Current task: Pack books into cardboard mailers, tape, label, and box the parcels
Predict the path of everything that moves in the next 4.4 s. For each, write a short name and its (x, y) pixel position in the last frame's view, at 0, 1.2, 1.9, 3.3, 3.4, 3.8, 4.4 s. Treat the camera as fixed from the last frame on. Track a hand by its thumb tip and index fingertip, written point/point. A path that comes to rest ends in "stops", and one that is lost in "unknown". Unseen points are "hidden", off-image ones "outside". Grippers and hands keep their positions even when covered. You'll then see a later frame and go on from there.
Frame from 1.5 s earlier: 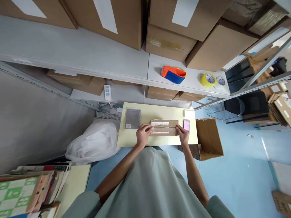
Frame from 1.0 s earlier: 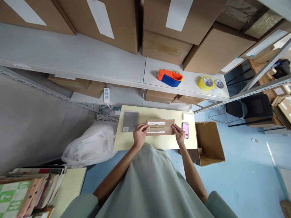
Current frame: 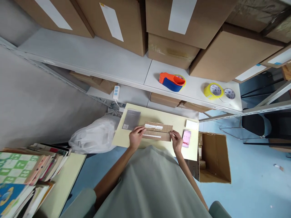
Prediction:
orange and blue tape dispenser: (172, 82) (171, 81) (153, 117) (149, 133) (151, 134) (150, 137) (157, 136)
left hand: (145, 128)/(146, 128) (145, 98)/(149, 97) (118, 112)/(125, 103) (125, 130)/(133, 124) (127, 131)/(134, 127) (133, 131)/(135, 131) (131, 126)/(133, 129)
right hand: (171, 133)/(170, 133) (167, 85)/(174, 79) (153, 127)/(158, 116) (150, 145)/(156, 133) (152, 145)/(157, 134) (148, 145)/(157, 134) (149, 139)/(167, 140)

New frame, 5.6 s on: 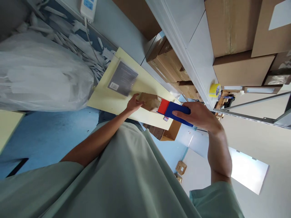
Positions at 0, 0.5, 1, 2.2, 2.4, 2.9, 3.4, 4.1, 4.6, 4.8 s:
small brown cardboard mailer box: hidden (154, 104) (157, 106) (159, 108) (159, 109) (159, 110) (159, 109) (159, 110) (180, 119) (180, 119)
orange and blue tape dispenser: (175, 111) (175, 117) (180, 118) (171, 113) (175, 115) (182, 122) (173, 119) (171, 118) (208, 91) (212, 73)
right hand: (172, 111)/(183, 116) (171, 117)/(183, 121) (177, 118)/(186, 122) (171, 113)/(171, 111) (175, 116)/(174, 116) (181, 121)/(182, 123) (172, 120)/(173, 120) (170, 119)/(170, 121) (204, 96)/(205, 93) (208, 79)/(209, 75)

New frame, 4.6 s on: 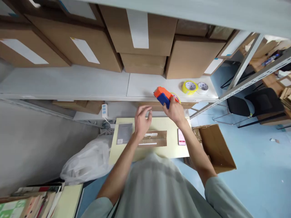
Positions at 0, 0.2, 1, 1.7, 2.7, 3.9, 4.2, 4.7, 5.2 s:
small brown cardboard mailer box: (153, 139) (153, 139) (153, 138) (153, 139) (152, 136) (152, 136) (154, 135) (161, 136) (161, 136)
orange and blue tape dispenser: (165, 97) (155, 86) (152, 88) stops
left hand: (150, 111)/(153, 108) (147, 103)/(150, 99) (141, 140)/(140, 139) (139, 139)/(140, 138) (139, 135)/(139, 133) (136, 139)/(134, 140) (134, 139)/(133, 140) (124, 139)/(123, 136) (124, 142)/(125, 138)
right hand: (165, 103)/(170, 99) (156, 92)/(158, 88) (164, 136)/(166, 137) (167, 137)/(165, 137) (164, 131)/(163, 133) (170, 135)/(170, 141) (169, 135)/(171, 137) (130, 139)/(131, 137) (129, 136)/(130, 135)

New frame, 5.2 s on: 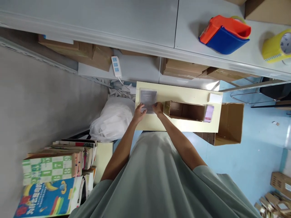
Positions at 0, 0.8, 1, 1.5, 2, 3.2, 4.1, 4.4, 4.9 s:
small brown cardboard mailer box: (186, 111) (186, 111) (186, 111) (186, 111) (179, 110) (181, 109) (180, 108) (180, 109) (181, 112)
grey book in plastic sleeve: (148, 101) (171, 119) (186, 121) (206, 112) (190, 107) (181, 109) hidden hidden hidden
left hand: (146, 109)/(146, 105) (136, 101)/(146, 103) (165, 103)/(161, 102) (193, 108)/(186, 108) (178, 108)/(178, 109) (172, 114)/(169, 105) (172, 110)/(169, 100) (171, 110)/(172, 105) (170, 112)/(172, 109)
right hand: (152, 104)/(153, 103) (180, 125)/(183, 121) (200, 128)/(201, 124) (218, 120)/(217, 116) (202, 109)/(196, 105) (192, 111)/(188, 108) (195, 107)/(193, 104) (195, 111)/(193, 107) (196, 114)/(194, 112)

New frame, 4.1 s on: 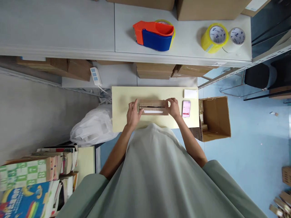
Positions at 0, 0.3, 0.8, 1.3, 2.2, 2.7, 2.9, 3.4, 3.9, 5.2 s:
orange and blue tape dispenser: (154, 35) (154, 35) (154, 35) (154, 35) (150, 51) (148, 102) (146, 108) (137, 113) (136, 122) (133, 115)
left hand: (142, 109)/(138, 100) (142, 109)/(143, 105) (142, 112)/(144, 109) (141, 103)/(142, 100) (114, 94)/(115, 87) (106, 107)/(111, 99) (104, 115)/(107, 109) (109, 124)/(100, 117) (105, 124)/(112, 121) (138, 108)/(141, 110)
right hand: (165, 104)/(164, 102) (166, 108)/(165, 105) (166, 111)/(166, 110) (164, 95)/(164, 90) (145, 64)/(154, 52) (145, 111)/(148, 105) (143, 117)/(148, 112) (138, 121)/(135, 114) (134, 133)/(140, 119) (130, 116)/(142, 118)

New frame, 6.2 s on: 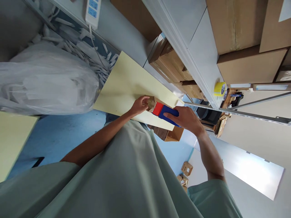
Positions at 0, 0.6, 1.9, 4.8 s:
small brown cardboard mailer box: (152, 104) (154, 105) (160, 109) (160, 109)
orange and blue tape dispenser: (167, 113) (168, 114) (168, 114) (175, 114)
right hand: (163, 113)/(174, 118) (166, 114)/(175, 118) (169, 115)/(170, 114) (174, 111)/(169, 116)

